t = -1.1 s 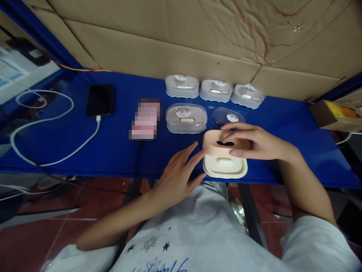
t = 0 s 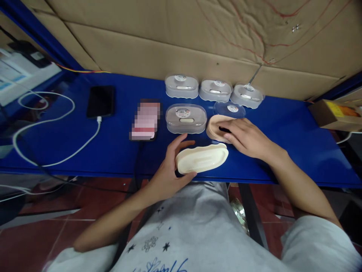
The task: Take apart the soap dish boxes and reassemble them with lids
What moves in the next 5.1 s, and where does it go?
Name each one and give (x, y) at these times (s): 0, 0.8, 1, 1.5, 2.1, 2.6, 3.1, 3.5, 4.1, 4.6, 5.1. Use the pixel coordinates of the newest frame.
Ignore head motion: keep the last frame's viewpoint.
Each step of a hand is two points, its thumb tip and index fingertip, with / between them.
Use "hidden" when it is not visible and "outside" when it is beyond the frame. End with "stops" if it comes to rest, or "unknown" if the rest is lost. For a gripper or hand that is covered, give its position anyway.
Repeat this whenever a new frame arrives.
peach soap dish tray: (224, 129) (199, 148) (199, 149) (197, 149) (195, 149) (198, 153) (198, 150) (197, 151) (197, 150) (217, 130) (225, 119)
cream soap dish base: (202, 159) (194, 163) (193, 165) (194, 158) (195, 151) (198, 154) (198, 150) (198, 150) (198, 150) (217, 131) (227, 121)
clear lid with sticker: (230, 110) (230, 110) (230, 110) (230, 110) (230, 110) (229, 113) (223, 122) (199, 148) (199, 147) (218, 127) (226, 116)
left hand: (199, 173)/(186, 137) (182, 150)/(183, 142) (178, 141)/(187, 139) (178, 138)/(196, 139) (179, 142)/(188, 132) (182, 145)/(191, 137) (179, 142)/(189, 136) (181, 144)/(190, 133) (181, 144)/(187, 132) (188, 157)/(184, 132) (186, 136)/(195, 127)
right hand: (223, 139)/(215, 128) (204, 174)/(192, 151) (203, 172)/(190, 153) (204, 171)/(190, 156) (204, 173)/(190, 158) (226, 127)/(227, 106) (216, 143)/(219, 110) (201, 174)/(197, 137) (198, 175)/(195, 137) (212, 154)/(212, 119) (223, 134)/(223, 107)

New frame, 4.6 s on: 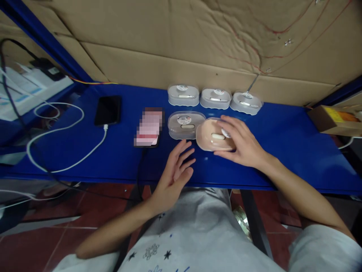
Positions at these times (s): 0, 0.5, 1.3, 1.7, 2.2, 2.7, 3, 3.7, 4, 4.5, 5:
peach soap dish tray: (217, 136) (225, 125) (228, 115) (228, 115) (228, 115) (252, 109) (245, 103) stops
cream soap dish base: (217, 137) (226, 127) (227, 116) (227, 116) (227, 116) (253, 111) (251, 109) (245, 104) stops
clear lid with sticker: (218, 133) (225, 122) (230, 111) (230, 111) (230, 111) (253, 106) (247, 100) stops
gray soap dish tray: (246, 104) (246, 104) (245, 103) (266, 124) (206, 139) (194, 140) (192, 139) (196, 145) (195, 144) (202, 148) (185, 148)
cream soap dish base: (245, 105) (245, 105) (244, 104) (266, 125) (206, 139) (193, 139) (192, 139) (194, 145) (194, 144) (202, 148) (184, 147)
clear lid with sticker: (247, 100) (247, 100) (246, 99) (268, 119) (206, 135) (194, 135) (192, 134) (196, 140) (196, 140) (203, 143) (209, 132)
gray soap dish tray: (186, 127) (188, 125) (193, 112) (194, 112) (195, 111) (195, 111) (195, 112) (208, 116) (226, 115) stops
cream soap dish base: (187, 127) (188, 125) (195, 112) (194, 112) (195, 111) (195, 111) (195, 112) (208, 116) (226, 115) stops
clear lid with sticker: (186, 122) (187, 120) (194, 107) (193, 106) (194, 107) (194, 107) (195, 107) (209, 111) (226, 111) stops
left hand: (189, 162)/(185, 138) (188, 142)/(196, 133) (189, 122)/(196, 112) (189, 123)/(194, 114) (199, 142)/(205, 124) (198, 146)/(204, 128) (192, 126)/(195, 117) (193, 161)/(207, 133) (189, 161)/(207, 132) (197, 164)/(212, 127) (178, 160)/(195, 121)
right hand: (213, 160)/(212, 126) (223, 140)/(223, 113) (249, 110)/(250, 96) (271, 129)/(276, 125) (224, 143)/(218, 130) (249, 119)/(252, 107) (240, 118)/(240, 101) (218, 135)/(213, 116) (231, 127)/(228, 114) (209, 166)/(199, 142) (220, 142)/(213, 127)

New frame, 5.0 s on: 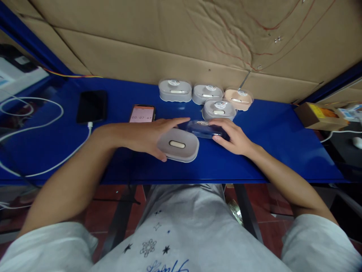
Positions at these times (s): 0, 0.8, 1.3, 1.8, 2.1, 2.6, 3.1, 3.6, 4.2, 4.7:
gray soap dish tray: (178, 146) (179, 154) (189, 150) (193, 148) (199, 143) (201, 136) (182, 132) stops
cream soap dish base: (177, 144) (178, 153) (188, 150) (191, 146) (190, 158) (186, 164) (187, 161) (185, 156) stops
clear lid with sticker: (203, 128) (184, 112) stops
gray soap dish tray: (218, 113) (218, 113) (218, 113) (218, 113) (218, 113) (218, 113) (218, 113) (224, 126) (205, 136) (189, 107)
cream soap dish base: (218, 113) (218, 113) (218, 113) (218, 113) (218, 113) (218, 113) (218, 113) (225, 127) (208, 136) (192, 108)
clear lid with sticker: (219, 108) (219, 108) (219, 108) (219, 108) (219, 108) (219, 108) (219, 108) (225, 122) (217, 133) (223, 119)
left hand: (171, 158)/(189, 118) (169, 167)/(187, 139) (181, 167)/(197, 130) (186, 162)/(201, 132) (187, 165)/(202, 125) (171, 173)/(176, 178) (171, 171)/(183, 167) (172, 166)/(182, 163) (200, 157)/(208, 112) (186, 127)/(182, 86)
right hand: (213, 139)/(206, 124) (206, 144)/(194, 134) (201, 168)/(196, 160) (201, 167)/(192, 153) (206, 158)/(199, 151) (210, 149)/(204, 143) (208, 138)/(200, 121) (222, 139)/(220, 113) (215, 159)/(217, 115) (219, 132)/(218, 111)

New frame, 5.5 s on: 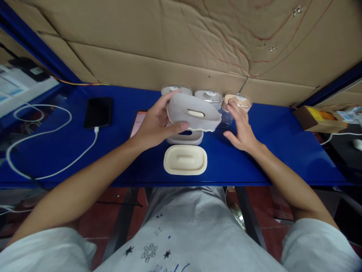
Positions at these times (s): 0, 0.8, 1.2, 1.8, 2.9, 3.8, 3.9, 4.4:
gray soap dish tray: (193, 113) (205, 124) (231, 119) (221, 135) (221, 135) (217, 134) (218, 133) (217, 148)
cream soap dish base: (196, 114) (200, 142) (187, 118) (197, 123) (227, 160) (218, 160) (218, 160) (216, 163)
left hand: (189, 130)/(185, 95) (201, 149)/(194, 101) (178, 112)/(171, 103) (185, 124)/(182, 115) (193, 173)/(209, 154) (198, 171)/(206, 162) (199, 170)/(205, 161) (199, 161)/(205, 152)
right hand: (222, 136)/(224, 106) (212, 142)/(202, 125) (237, 133)/(228, 122) (224, 143)/(227, 111) (241, 167)/(225, 153) (227, 150)/(220, 142) (227, 146)/(221, 143) (233, 162)/(228, 159)

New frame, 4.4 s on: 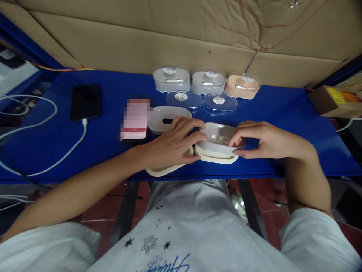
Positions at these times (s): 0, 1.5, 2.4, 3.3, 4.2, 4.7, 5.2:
gray soap dish tray: (169, 120) (169, 120) (169, 120) (169, 120) (171, 121) (175, 120) (189, 138)
cream soap dish base: (169, 164) (169, 164) (169, 164) (169, 164) (164, 158) (183, 151) (184, 152)
gray soap dish tray: (218, 141) (218, 138) (211, 123) (217, 120) (232, 105) stops
cream soap dish base: (217, 156) (218, 139) (211, 123) (216, 121) (231, 106) stops
clear lid with sticker: (219, 104) (222, 109) (213, 116) (218, 115) (233, 100) stops
left hand: (199, 154)/(205, 144) (204, 150)/(207, 129) (203, 135)/(199, 102) (199, 136)/(204, 106) (170, 134)/(179, 121) (180, 134)/(184, 109) (191, 156)/(201, 130)
right hand: (236, 155)/(232, 151) (232, 118)/(226, 105) (220, 146)/(217, 111) (220, 141)/(219, 102) (200, 166)/(185, 152) (202, 162)/(195, 150) (203, 153)/(197, 138)

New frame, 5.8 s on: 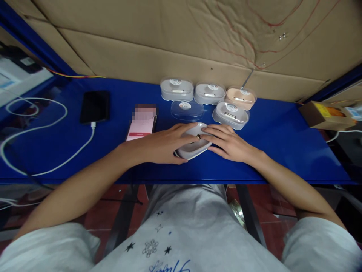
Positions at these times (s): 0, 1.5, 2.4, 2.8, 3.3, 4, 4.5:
gray soap dish tray: (193, 141) (205, 136) (208, 134) (212, 137) (209, 145) (212, 137) (201, 134)
cream soap dish base: hidden (207, 144) (209, 139) (212, 146) (211, 154) (213, 143) (200, 134)
clear lid with sticker: (187, 110) (200, 123) (206, 127) (208, 131) (204, 135) (209, 128) (201, 128)
left hand: (186, 161)/(203, 140) (198, 121)/(198, 124) (194, 146)/(205, 122) (201, 144)/(211, 127) (200, 129)/(213, 126) (202, 151)/(210, 123) (194, 145)/(201, 125)
right hand: (208, 151)/(198, 138) (219, 139)/(218, 123) (217, 140)/(218, 116) (228, 141)/(217, 120) (228, 146)/(216, 127) (226, 141)/(223, 117) (211, 147)/(206, 128)

